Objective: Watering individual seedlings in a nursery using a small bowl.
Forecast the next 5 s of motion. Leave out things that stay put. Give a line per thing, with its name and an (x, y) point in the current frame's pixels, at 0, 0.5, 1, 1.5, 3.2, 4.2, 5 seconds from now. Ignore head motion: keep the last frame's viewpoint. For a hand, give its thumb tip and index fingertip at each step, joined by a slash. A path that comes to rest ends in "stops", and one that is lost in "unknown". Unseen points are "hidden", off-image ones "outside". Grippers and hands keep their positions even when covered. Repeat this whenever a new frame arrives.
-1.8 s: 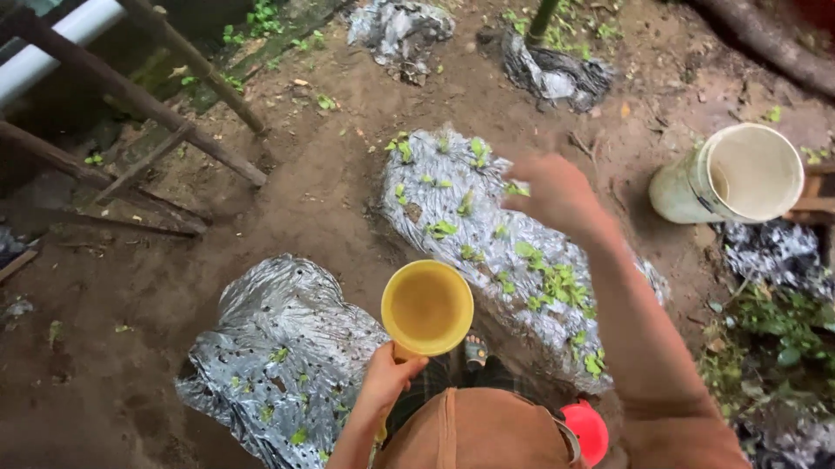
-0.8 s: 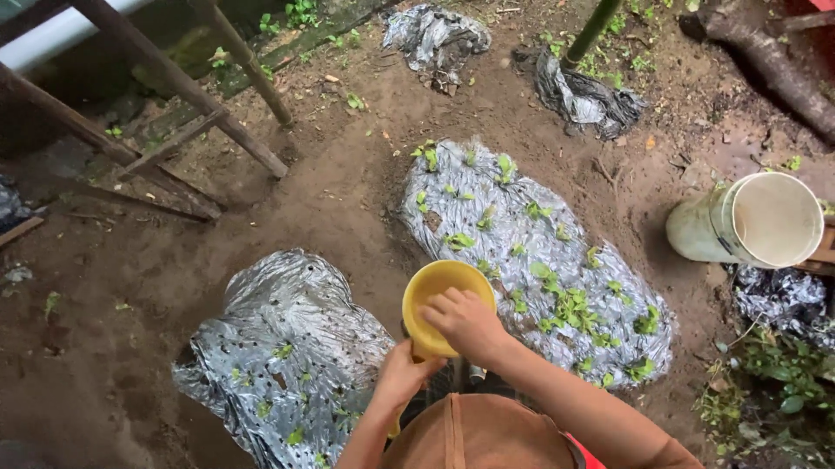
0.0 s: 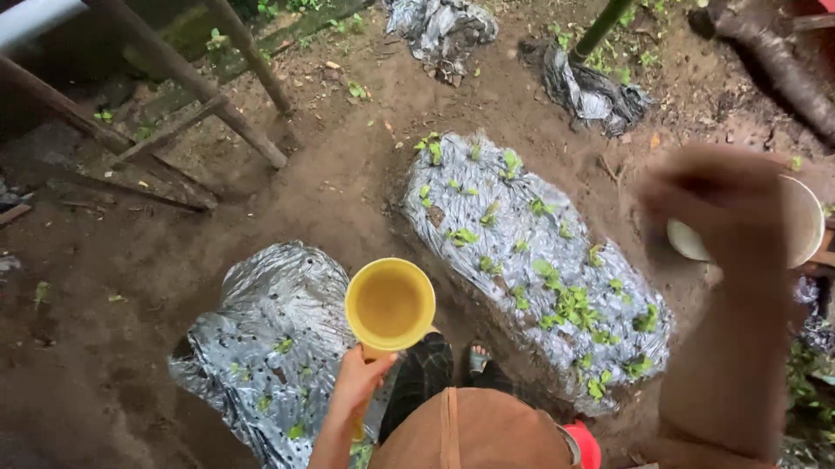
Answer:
yellow plastic water scoop with handle: (390, 305) (381, 314) (319, 347) (264, 429) outside outside outside
left hand: (395, 355)/(386, 351) (395, 361)/(384, 359) (355, 387)/(345, 385) (307, 434)/(310, 439) (374, 468)/outside outside outside
right hand: (639, 188)/(640, 182) (390, 305)/(382, 309) (352, 341)/(350, 345) outside outside (352, 460)/(353, 457) outside

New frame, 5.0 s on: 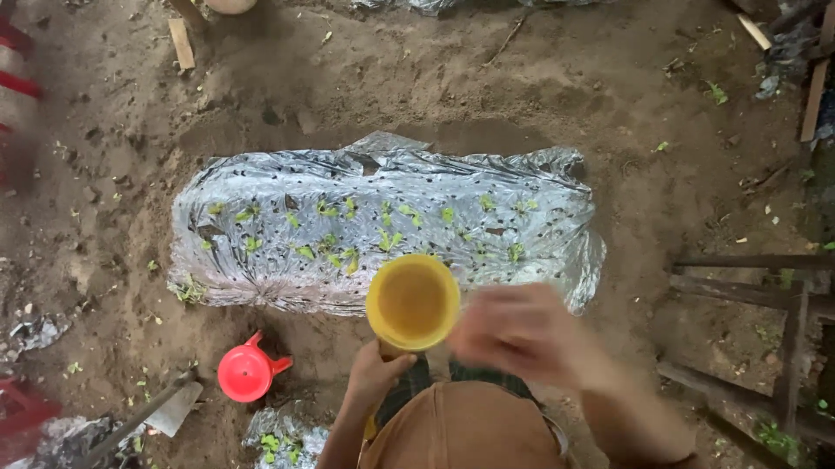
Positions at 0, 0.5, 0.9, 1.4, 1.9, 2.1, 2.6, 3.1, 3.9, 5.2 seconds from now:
yellow plastic water scoop with handle: (412, 304) (392, 307) (429, 300) (438, 302) (418, 310) (415, 307) (439, 305) (434, 299) (427, 310) (389, 316)
left hand: (414, 358)/(404, 354) (400, 359)/(389, 360) (432, 356)/(418, 352) (437, 356)/(422, 345) (419, 363)/(408, 359) (419, 362)/(408, 358) (439, 362)/(428, 353) (436, 354)/(425, 347) (424, 360)/(409, 354) (406, 373)/(392, 371)
right hand: (460, 344)/(459, 341) (554, 298)/(530, 257) (432, 317)/(423, 309) (453, 320)/(442, 309) (576, 267)/(571, 247) (674, 303)/(663, 258) (450, 322)/(441, 313) (436, 323)/(427, 311) (575, 246)/(573, 253) (355, 365)/(334, 350)

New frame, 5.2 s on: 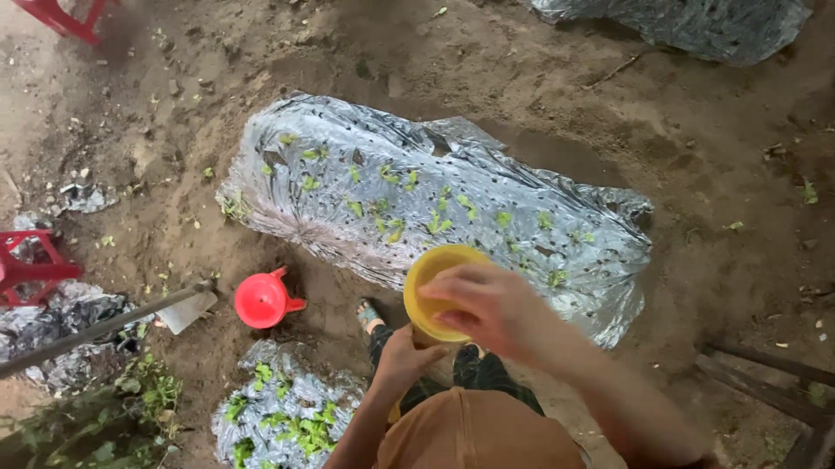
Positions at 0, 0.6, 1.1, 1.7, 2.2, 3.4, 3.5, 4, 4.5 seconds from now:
yellow plastic water scoop with handle: (446, 292) (301, 290) (257, 269) (211, 263) (176, 268) (133, 184) (132, 188) (122, 194) (167, 187)
left hand: (448, 351)/(433, 344) (303, 340)/(294, 343) (254, 318)/(253, 309) (219, 310)/(218, 310) (197, 307)/(197, 310) (131, 227)/(123, 233) (123, 230)/(126, 226) (115, 234)/(120, 238) (142, 233)/(134, 232)
right hand: (440, 320)/(426, 299) (274, 231)/(272, 229) (280, 284)/(279, 288) (11, 205)/(3, 198) (1, 78)/(19, 85) outside outside (85, 117)/(79, 92) (170, 204)/(165, 201)

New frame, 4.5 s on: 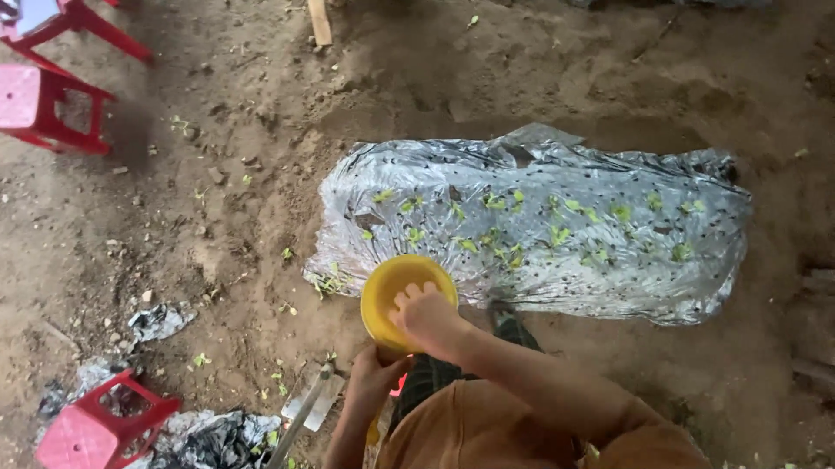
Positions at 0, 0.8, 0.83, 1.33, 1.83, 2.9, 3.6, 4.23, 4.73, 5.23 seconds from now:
yellow plastic water scoop with handle: (407, 302) (417, 303) (420, 304) (496, 292) (584, 290) (631, 290) (695, 299) (667, 288) (494, 255) (437, 223)
left hand: (411, 361)/(400, 363) (433, 356)/(424, 355) (436, 357)/(426, 356) (501, 349)/(494, 350) (578, 347)/(564, 340) (629, 342)/(611, 335) (686, 350)/(660, 335) (655, 341)/(642, 337) (500, 295)/(494, 303) (442, 245)/(444, 257)
right hand: (415, 319)/(404, 317) (589, 258)/(597, 273) (624, 281)/(628, 296) outside (575, 311)/(566, 306) outside (708, 324)/(691, 311) outside outside/(831, 251) (634, 261)/(626, 257)

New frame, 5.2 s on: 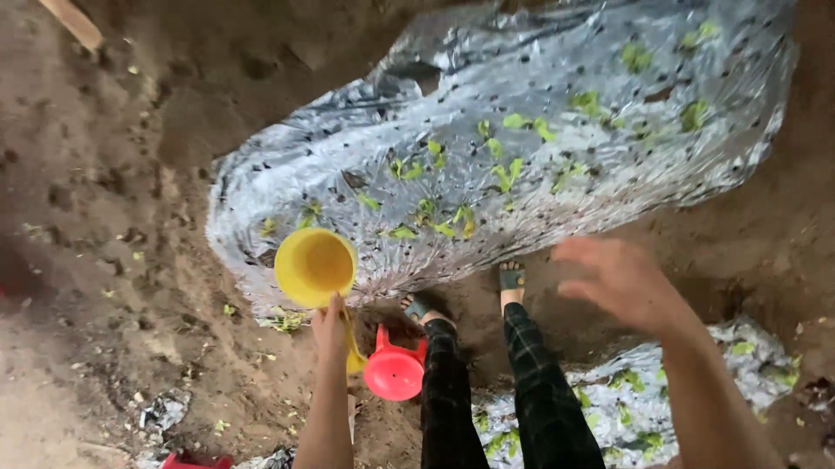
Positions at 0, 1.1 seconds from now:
yellow plastic water scoop with handle: (316, 267) (324, 213)
left hand: (335, 294)/(343, 308) (368, 252)/(356, 224)
right hand: (570, 292)/(559, 280) (517, 292)/(512, 275)

